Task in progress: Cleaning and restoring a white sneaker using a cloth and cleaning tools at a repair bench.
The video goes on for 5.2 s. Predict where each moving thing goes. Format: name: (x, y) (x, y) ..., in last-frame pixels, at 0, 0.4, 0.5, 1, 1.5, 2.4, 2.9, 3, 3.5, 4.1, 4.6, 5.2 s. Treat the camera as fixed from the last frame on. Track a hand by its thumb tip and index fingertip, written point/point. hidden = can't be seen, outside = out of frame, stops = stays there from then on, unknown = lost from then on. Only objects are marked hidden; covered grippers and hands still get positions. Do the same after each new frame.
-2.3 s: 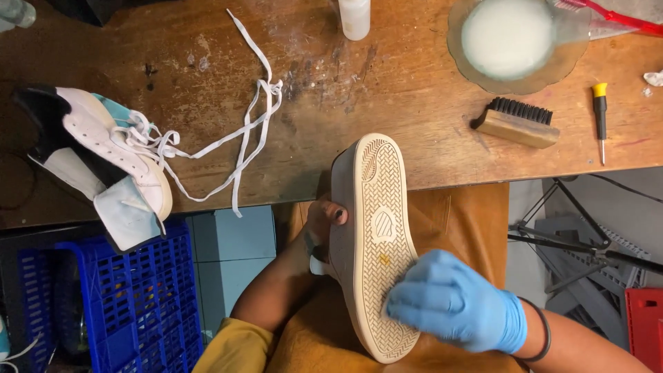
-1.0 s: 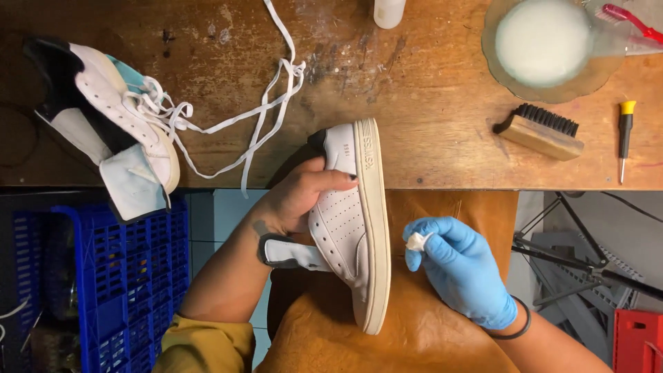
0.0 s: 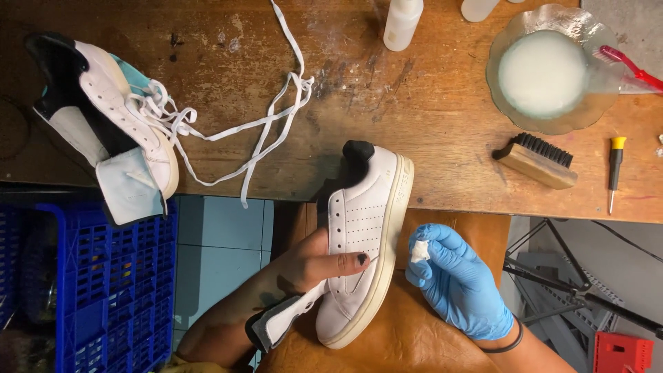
unlaced white sneaker with black heel: (363, 243) (361, 243) (359, 241) (351, 233) (343, 235) (345, 241) stops
small white cloth wad: (420, 251) (421, 239) (428, 228) (377, 241) (385, 201) (375, 215) (385, 194) (375, 220) (384, 194) (384, 203) (393, 188) (384, 206)
left hand: (365, 260)/(386, 241) (364, 262)/(385, 235) (363, 261)/(385, 244) (351, 255)/(375, 237) (338, 257)/(358, 242) (334, 263)/(349, 247) (331, 262)/(349, 244) (331, 265)/(345, 247) (330, 264)/(340, 245) stops
right hand: (433, 247)/(422, 236) (427, 247)/(424, 227) (421, 241)/(425, 227) (408, 245)/(380, 240) (405, 219)/(383, 215) (393, 235)/(375, 230) (397, 209)/(388, 201) (389, 228)/(377, 221) (402, 202)/(384, 203) (404, 200)/(394, 204) (412, 189)/(395, 195) (407, 200)/(396, 203)

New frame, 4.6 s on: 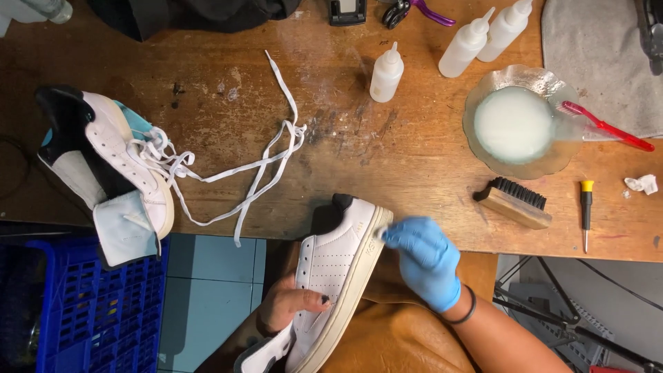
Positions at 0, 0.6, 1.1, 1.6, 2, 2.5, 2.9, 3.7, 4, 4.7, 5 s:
small white cloth wad: (381, 232) (373, 250) (382, 223) (372, 249) (370, 261) (380, 228) (385, 211) (381, 224) (382, 209) (377, 203) (377, 204)
left hand: (324, 305)/(334, 283) (323, 304)/(332, 282) (322, 304)/(333, 285) (323, 306)/(333, 284) (321, 304)/(333, 289) (326, 303)/(339, 285) (330, 306)/(341, 284) (335, 309)/(352, 287) (338, 312)/(357, 295) (330, 308)/(344, 282) (330, 307)/(346, 279)
right hand: (399, 233)/(383, 239) (394, 243)/(384, 247) (398, 231)/(386, 236) (394, 249)/(380, 252) (392, 255)/(378, 256) (392, 235)/(384, 237) (400, 214)/(383, 219) (402, 227)/(382, 233) (399, 210)/(384, 216) (386, 206)/(380, 206) (385, 204)/(381, 205)

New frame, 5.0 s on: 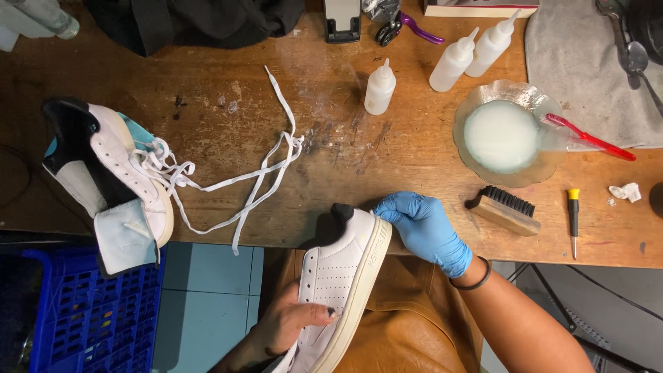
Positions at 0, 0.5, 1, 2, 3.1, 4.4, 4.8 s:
small white cloth wad: (373, 212) (380, 229) (385, 220) (385, 217) (374, 232) (365, 253) (345, 313)
left hand: (327, 313)/(343, 287) (327, 314)/(331, 293) (327, 315)/(331, 291) (327, 315)/(337, 289) (340, 318)/(358, 306) stops
right hand: (381, 212)/(376, 213) (387, 228)/(382, 230) (394, 224)/(388, 227) (393, 220)/(389, 221) (390, 236)/(371, 245) (384, 261)/(364, 268) (379, 301)/(356, 303)

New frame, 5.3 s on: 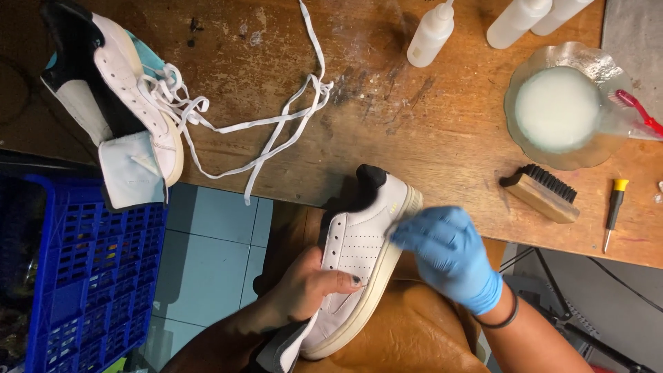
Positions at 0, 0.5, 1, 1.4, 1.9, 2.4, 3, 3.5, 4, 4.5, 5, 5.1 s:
unlaced white sneaker with black heel: (358, 259) (357, 260) (358, 259) (359, 261) (362, 260) (363, 261) (364, 259) (366, 258) (377, 259) (390, 260) stops
small white cloth wad: (392, 232) (407, 210) (363, 279) hidden hidden hidden hidden hidden hidden hidden (404, 272) (404, 272)
left hand: (358, 284)/(376, 276) (357, 285)/(376, 274) (358, 284)/(375, 278) (358, 284)/(374, 280) (359, 284)/(376, 276) (358, 264)/(364, 270) (359, 260)/(367, 262) (363, 259)/(374, 256) (372, 256)/(382, 266) (390, 256)/(405, 265) stops
right hand: (412, 244)/(390, 247) (413, 214)/(408, 208) (389, 264)/(376, 265) (399, 256)/(374, 264) (388, 284)/(375, 289) (392, 257)/(382, 263) (411, 251)/(382, 260) (407, 275)/(376, 279) (409, 315)/(379, 309) (431, 308)/(399, 304) (429, 293)/(404, 286) (426, 300)/(400, 295)

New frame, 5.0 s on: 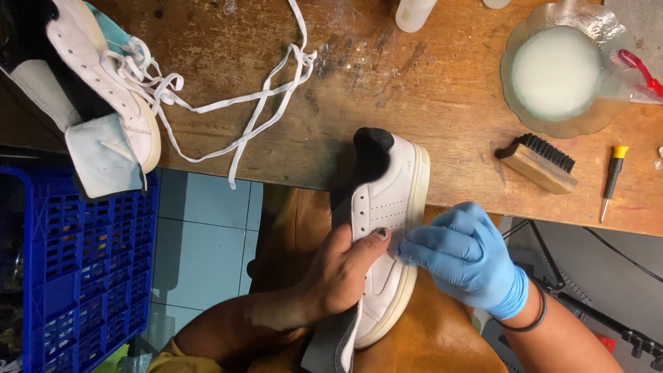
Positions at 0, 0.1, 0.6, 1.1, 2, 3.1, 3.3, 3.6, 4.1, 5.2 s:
unlaced white sneaker with black heel: (384, 235) (385, 235) (386, 233) (385, 235) (386, 235) (389, 236) (391, 237) (389, 237) (379, 243) (370, 240)
small white cloth wad: (396, 250) (396, 250) (398, 255) (400, 249) (402, 236) hidden hidden hidden (408, 253) (429, 219)
left hand: (384, 232)/(395, 246) (384, 232)/(395, 247) (387, 230)/(398, 241) (384, 229)/(394, 230) (387, 230)/(397, 238) (392, 225)/(402, 218) (392, 225)/(401, 219) (391, 224)/(403, 221) (378, 228)/(392, 227) (367, 231)/(380, 228)
right hand: (423, 271)/(396, 265) (419, 278)/(392, 274) (426, 276)/(395, 272) (424, 270)/(406, 262) (428, 245)/(404, 253) (429, 319)/(399, 305) (420, 324)/(394, 319) (417, 325)/(391, 319) (423, 277)/(404, 275) (409, 270)/(386, 272)

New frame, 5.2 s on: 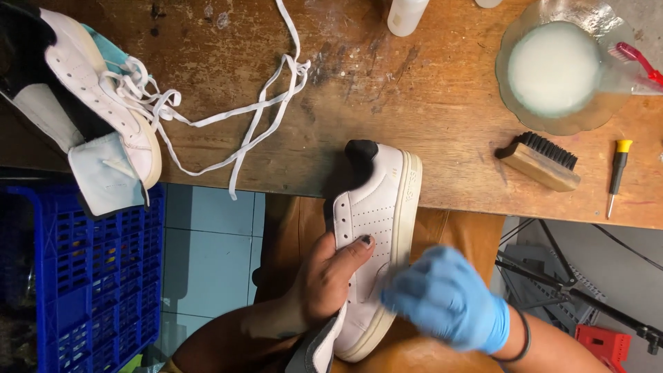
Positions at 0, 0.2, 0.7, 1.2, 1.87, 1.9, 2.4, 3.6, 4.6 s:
unlaced white sneaker with black heel: (371, 249) (364, 248) (361, 249) (360, 248) stops
small white cloth wad: (430, 226) (433, 220) (372, 293) (379, 275) (399, 216) (408, 211) (389, 223) (380, 257) (380, 252)
left hand: (368, 240)/(381, 236) (353, 243)/(364, 235) (366, 254)/(379, 236) (364, 248)/(375, 233) (361, 248)/(370, 229) (361, 248)/(370, 229) (369, 259)/(376, 234) stops
right hand: (410, 279)/(388, 281) (428, 224)/(427, 230) (397, 278)/(381, 278) (392, 292)/(380, 284) (411, 230)/(404, 237) (417, 219)/(412, 226) (398, 233)/(399, 220) (390, 264)/(386, 258) (400, 247)/(389, 248)

